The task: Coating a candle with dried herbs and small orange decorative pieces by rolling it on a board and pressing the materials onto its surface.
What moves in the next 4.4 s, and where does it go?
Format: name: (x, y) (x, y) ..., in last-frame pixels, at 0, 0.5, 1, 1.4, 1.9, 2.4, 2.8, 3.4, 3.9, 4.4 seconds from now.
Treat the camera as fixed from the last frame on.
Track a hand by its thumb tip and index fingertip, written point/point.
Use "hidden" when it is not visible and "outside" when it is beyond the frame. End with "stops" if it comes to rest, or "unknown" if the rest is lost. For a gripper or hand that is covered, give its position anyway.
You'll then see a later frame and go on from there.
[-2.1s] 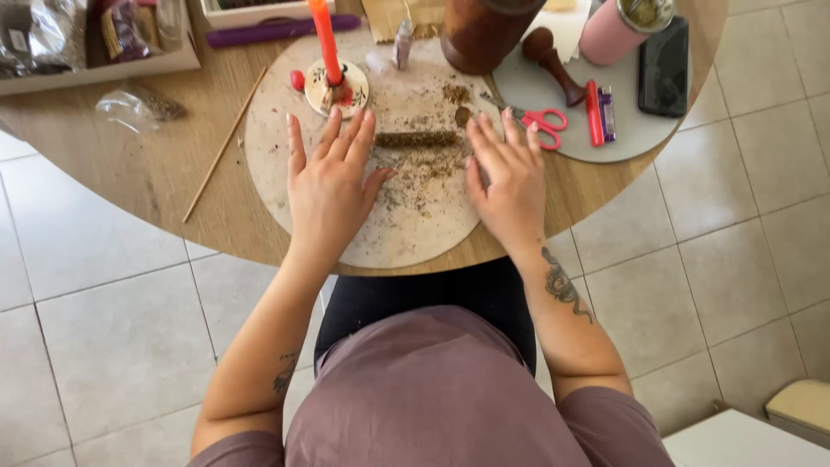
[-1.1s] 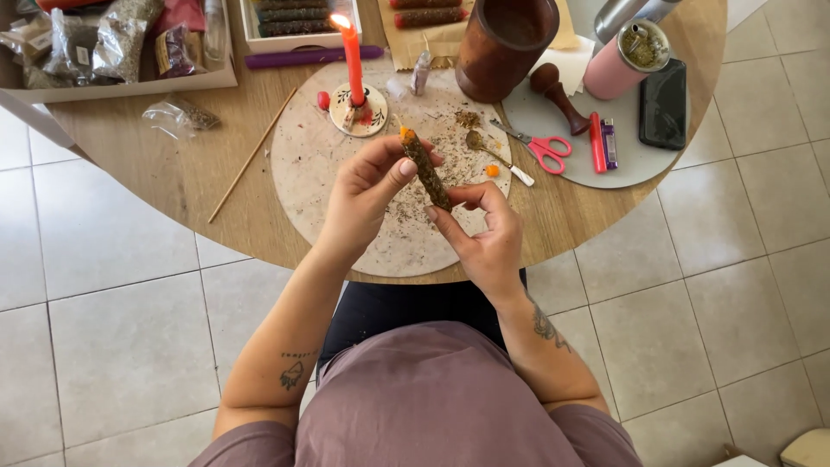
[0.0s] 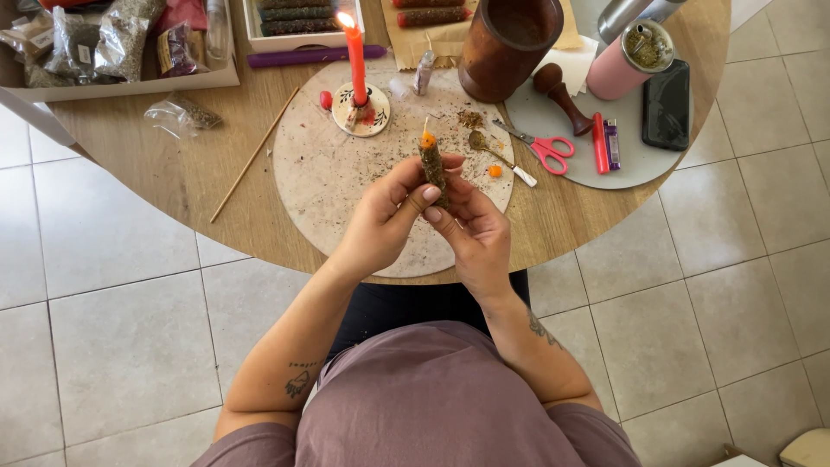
herb-coated orange candle: (434, 170) (432, 171) (426, 175) (423, 178) (425, 180) (426, 179) (423, 182) (418, 180) (428, 174) (437, 186)
left hand: (439, 188)/(456, 158) (438, 188)/(455, 158) (428, 174)/(448, 155) (420, 167)/(441, 159) (421, 165)/(442, 155) (420, 164)/(441, 150) (419, 159)/(439, 150) (405, 150)/(429, 159) (427, 167)/(454, 158) (440, 194)/(458, 164)
right hand: (423, 210)/(436, 181) (419, 207)/(432, 182) (417, 213)/(433, 196) (412, 214)/(426, 198) (411, 212)/(425, 198) (414, 209)/(431, 194) (412, 208)/(431, 194) (417, 220)/(423, 209) (427, 215)/(427, 198) (448, 196)/(436, 186)

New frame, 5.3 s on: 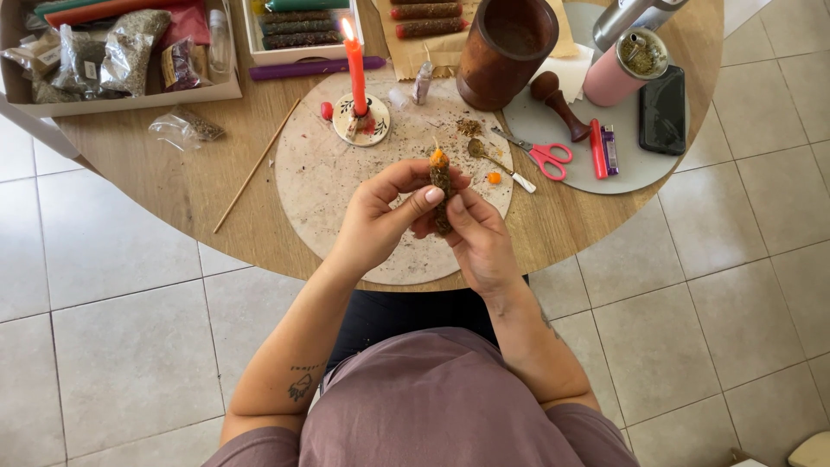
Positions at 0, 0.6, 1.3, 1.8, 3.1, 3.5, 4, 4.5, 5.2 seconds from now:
herb-coated orange candle: (441, 192) (434, 193) (437, 190) (430, 171) (429, 161) (429, 158) (429, 165) (422, 176) (434, 164)
left hand: (441, 192)/(452, 171) (430, 187)/(450, 169) (433, 192)/(450, 167) (430, 181)/(446, 155) (432, 191)/(449, 161) (431, 192)/(445, 163) (439, 191)/(452, 169) (436, 195)/(448, 184) (442, 195)/(450, 164)

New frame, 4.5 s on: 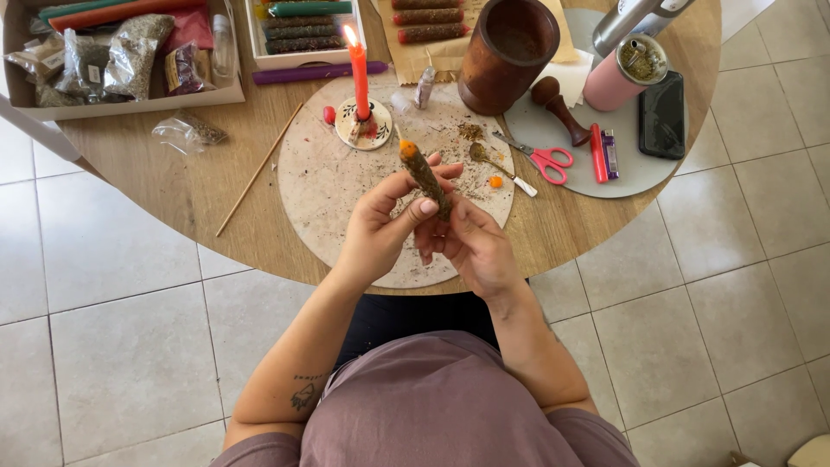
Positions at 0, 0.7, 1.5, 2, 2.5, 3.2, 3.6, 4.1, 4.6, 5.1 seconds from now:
herb-coated orange candle: (425, 179) (437, 167) (426, 169) (416, 174) (420, 175) (412, 177) (414, 175) (409, 177) (405, 179) (415, 179)
left hand: (439, 198)/(451, 188) (446, 198)/(453, 168) (430, 183)/(448, 156) (412, 177)/(437, 166) (430, 190)/(441, 167) (420, 179)/(437, 168) (417, 173)/(432, 149) (411, 169)/(420, 140) (403, 170)/(411, 134) (402, 173)/(416, 144)
right hand: (460, 207)/(425, 208) (449, 205)/(442, 186) (442, 209)/(435, 197) (434, 213)/(427, 196) (432, 212)/(431, 195) (427, 219)/(425, 206) (423, 214)/(427, 196) (421, 214)/(427, 195) (418, 217)/(424, 198) (441, 213)/(430, 198)

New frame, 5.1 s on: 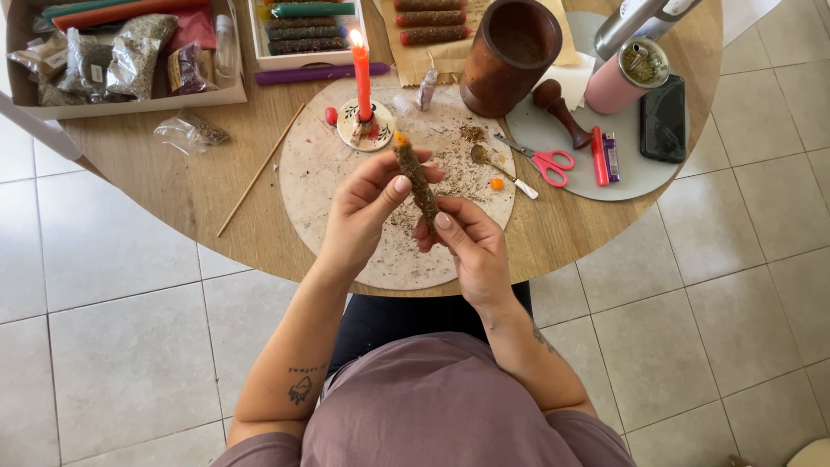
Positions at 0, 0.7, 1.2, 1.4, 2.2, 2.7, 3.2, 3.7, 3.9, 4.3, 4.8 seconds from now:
left hand: (404, 177)/(419, 148) (402, 211)/(392, 193) (455, 248)/(422, 184) (466, 260)/(428, 183) (465, 235)/(427, 168) (460, 229)/(426, 164) (463, 243)/(427, 175) (463, 256)/(428, 185) (460, 225)/(426, 161) (459, 237)/(425, 169) (462, 249)/(428, 177)
right hand: (443, 216)/(432, 201) (441, 202)/(442, 187) (449, 216)/(455, 184) (428, 228)/(434, 186) (418, 220)/(432, 174) (414, 214)/(432, 169) (417, 230)/(431, 180) (420, 236)/(433, 189) (418, 211)/(430, 166) (415, 223)/(430, 174) (417, 233)/(429, 184)

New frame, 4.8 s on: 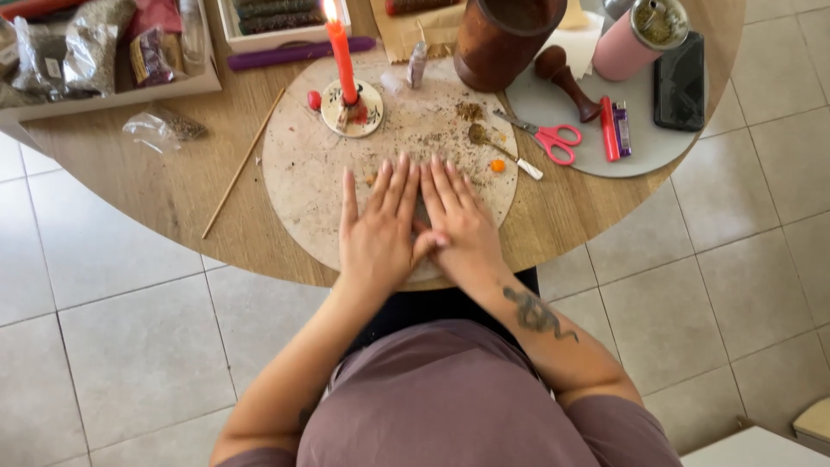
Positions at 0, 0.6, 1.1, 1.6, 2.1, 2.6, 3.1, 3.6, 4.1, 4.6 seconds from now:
herb-coated orange candle: (419, 179) (412, 196) (412, 194) (411, 187) (411, 189) (411, 203) stops
left hand: (459, 244)/(419, 166) (426, 269)/(356, 168) (455, 241)/(407, 162) (452, 230)/(405, 152) (452, 229)/(406, 152) (406, 264)/(343, 179) (453, 282)/(406, 190) (373, 203)/(367, 189) (368, 199)/(363, 198) (369, 195)/(365, 193)
right hand: (411, 225)/(422, 172) (448, 234)/(475, 179) (405, 211)/(415, 160) (402, 205)/(414, 153) (401, 203)/(415, 154) (450, 239)/(456, 197) (404, 234)/(409, 192) (451, 218)/(455, 183) (481, 203)/(484, 182) (461, 203)/(468, 185)

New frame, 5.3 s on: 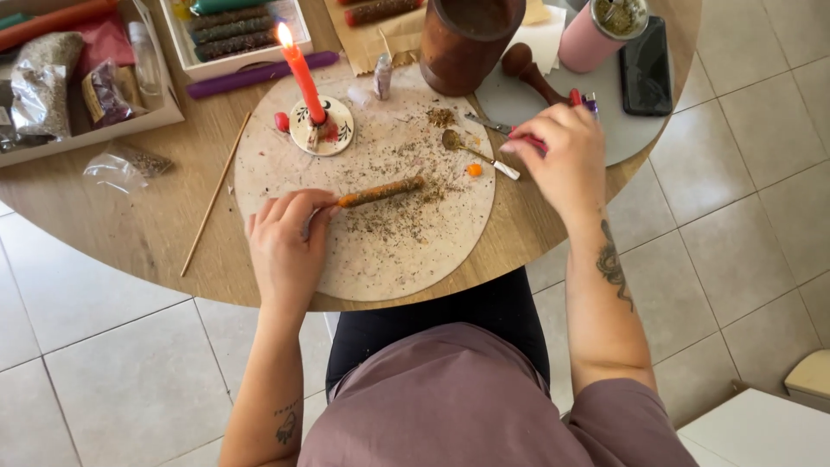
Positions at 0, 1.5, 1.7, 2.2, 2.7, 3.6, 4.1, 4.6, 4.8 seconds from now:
herb-coated orange candle: (380, 193) (420, 197) (420, 197) (420, 197) (420, 197) (379, 204) (371, 201) stops
small gold spoon with white handle: (480, 154) (517, 111) (507, 113) (528, 105) (565, 44) (396, 193) (375, 189) stops
brown wooden mortar: (468, 42) (509, 88) (508, 87) (521, 63) (494, 24) (461, 54) stops
left hand: (333, 205)/(332, 203) (509, 134)/(509, 23) (506, 130)/(509, 25) (508, 126)/outside (507, 78)/outside (337, 223)/(330, 218) (330, 208)/(319, 214) stops
right hand: (501, 147)/(518, 133) (535, 117)/(537, 102) (537, 122)/(521, 112) (550, 103)/(532, 97) (596, 51)/(576, 42) (419, 192)/(399, 190) (389, 186)/(371, 174) (393, 186)/(370, 185) (394, 187)/(369, 187)

